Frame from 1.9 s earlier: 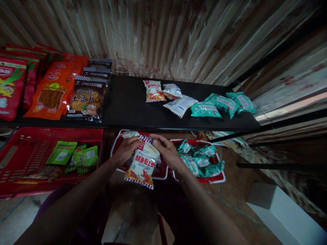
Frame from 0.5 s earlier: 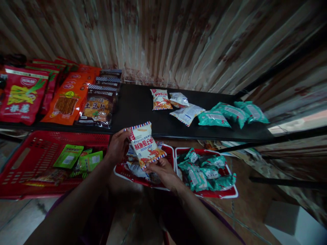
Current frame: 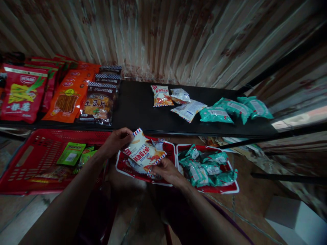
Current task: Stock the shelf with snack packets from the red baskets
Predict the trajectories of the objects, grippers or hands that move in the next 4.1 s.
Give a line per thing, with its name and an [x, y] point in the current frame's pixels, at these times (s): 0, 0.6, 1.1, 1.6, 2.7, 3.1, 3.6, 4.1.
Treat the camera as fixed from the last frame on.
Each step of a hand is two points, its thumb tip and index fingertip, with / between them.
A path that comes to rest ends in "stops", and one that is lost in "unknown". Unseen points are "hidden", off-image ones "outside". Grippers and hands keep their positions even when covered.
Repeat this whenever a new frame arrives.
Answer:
white and orange snack packet with striped edges: [144, 152] [146, 153] [147, 151] [149, 150] [159, 128] [162, 117] [156, 125] [149, 123]
left hand: [136, 137]/[133, 139] [139, 136]/[136, 137] [137, 134]/[134, 135] [138, 133]/[135, 134] [144, 116]/[140, 112] [150, 123]/[151, 120] [152, 125]/[149, 118] unknown
right hand: [149, 169]/[150, 172] [150, 169]/[148, 165] [157, 158]/[158, 155] [164, 151]/[163, 150] [179, 129]/[173, 132] [175, 130]/[171, 129] [156, 144]/[152, 140] [161, 138]/[163, 133]

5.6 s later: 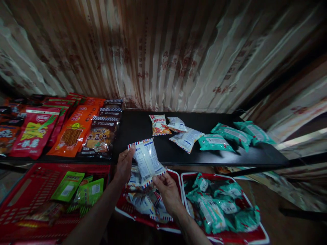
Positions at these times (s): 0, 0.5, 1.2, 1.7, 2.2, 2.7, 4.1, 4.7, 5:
white and orange snack packet with striped edges: [147, 161] [147, 166] [146, 166] [147, 168] [152, 164] [152, 160] [165, 164] [166, 163] [162, 166]
left hand: [136, 147]/[139, 156] [138, 151]/[139, 150] [136, 150]/[138, 153] [137, 150]/[137, 154] [140, 152]/[143, 149] [147, 159]/[149, 154] [155, 160]/[158, 156] [158, 161]/[157, 157] [155, 154]/[155, 151]
right hand: [154, 178]/[153, 175] [155, 180]/[155, 176] [162, 174]/[161, 178] [164, 179]/[167, 188] [168, 175]/[168, 177] [168, 173]/[167, 174] [171, 191]/[175, 162] [171, 180]/[173, 159] [172, 178]/[168, 160]

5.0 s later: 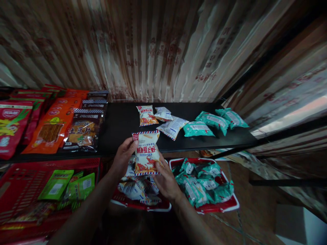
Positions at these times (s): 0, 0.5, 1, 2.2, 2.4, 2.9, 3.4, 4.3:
white and orange snack packet with striped edges: [147, 152] [139, 155] [143, 164] [144, 169] [139, 166] [136, 158] [139, 151] [123, 128]
left hand: [139, 141]/[141, 139] [140, 146]/[141, 144] [146, 156]/[146, 153] [142, 151]/[144, 152] [137, 147]/[139, 149] [134, 145]/[137, 141] [134, 158]/[135, 152] [119, 139]/[116, 129]
right hand: [155, 161]/[153, 146] [150, 166]/[146, 153] [157, 154]/[154, 152] [158, 153]/[156, 149] [156, 154]/[157, 144] [144, 157]/[146, 148] [145, 151]/[149, 145] [129, 134]/[135, 127]

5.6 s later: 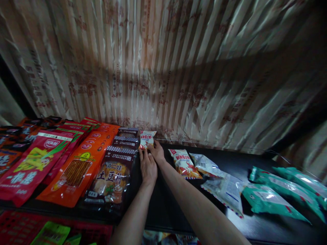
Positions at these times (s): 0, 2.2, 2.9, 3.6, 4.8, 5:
white and orange snack packet with striped edges: [184, 164] [184, 164] [181, 186] outside outside outside
left hand: [149, 154]/[147, 149] [177, 181]/[176, 176] [174, 207]/[177, 212] [180, 243]/[177, 226] [175, 222]/[170, 218] [188, 235]/[182, 231]

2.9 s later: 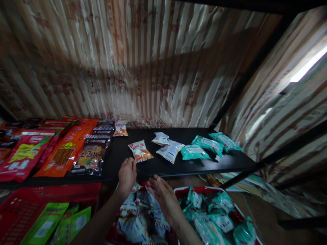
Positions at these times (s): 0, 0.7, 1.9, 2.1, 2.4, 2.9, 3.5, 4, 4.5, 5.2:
white and orange snack packet with striped edges: [140, 151] [143, 175] [133, 184] [137, 189] [142, 192] [151, 184] [151, 197] [153, 195] [144, 171] [142, 165]
left hand: [134, 163]/[136, 165] [127, 172]/[130, 168] [126, 165]/[127, 166] [132, 169]/[133, 170] [136, 172]/[139, 172] [145, 191]/[147, 178] [146, 204]/[148, 186] [146, 205]/[150, 189] [137, 181]/[140, 176] [133, 173]/[136, 172]
right hand: [159, 177]/[154, 176] [150, 181]/[150, 170] [143, 182]/[141, 175] [149, 176]/[145, 174] [152, 176]/[150, 176] [161, 170]/[161, 171] [155, 179]/[156, 176] [158, 173]/[160, 175] [162, 171]/[164, 165] [145, 180]/[147, 171]

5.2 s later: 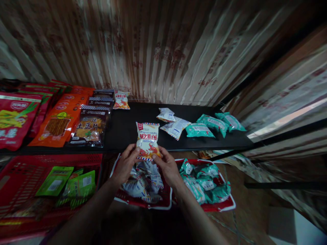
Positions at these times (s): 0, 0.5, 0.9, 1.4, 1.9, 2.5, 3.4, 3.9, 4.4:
white and orange snack packet with striped edges: [148, 141] [148, 141] [147, 142] [148, 145] [150, 143] [143, 148] [137, 147] [141, 151] [138, 155]
left hand: [139, 148]/[142, 147] [139, 146]/[140, 145] [142, 148]/[141, 150] [143, 148]/[139, 153] [144, 149]/[137, 146] [138, 146]/[138, 138] [124, 137]/[135, 135] [127, 137]/[130, 140] [123, 140]/[123, 144]
right hand: [153, 156]/[153, 147] [155, 154]/[154, 147] [152, 156]/[153, 149] [153, 156]/[158, 155] [152, 159]/[157, 144] [152, 165]/[144, 155] [142, 164]/[143, 162] [142, 168]/[145, 167] [144, 170]/[144, 167]

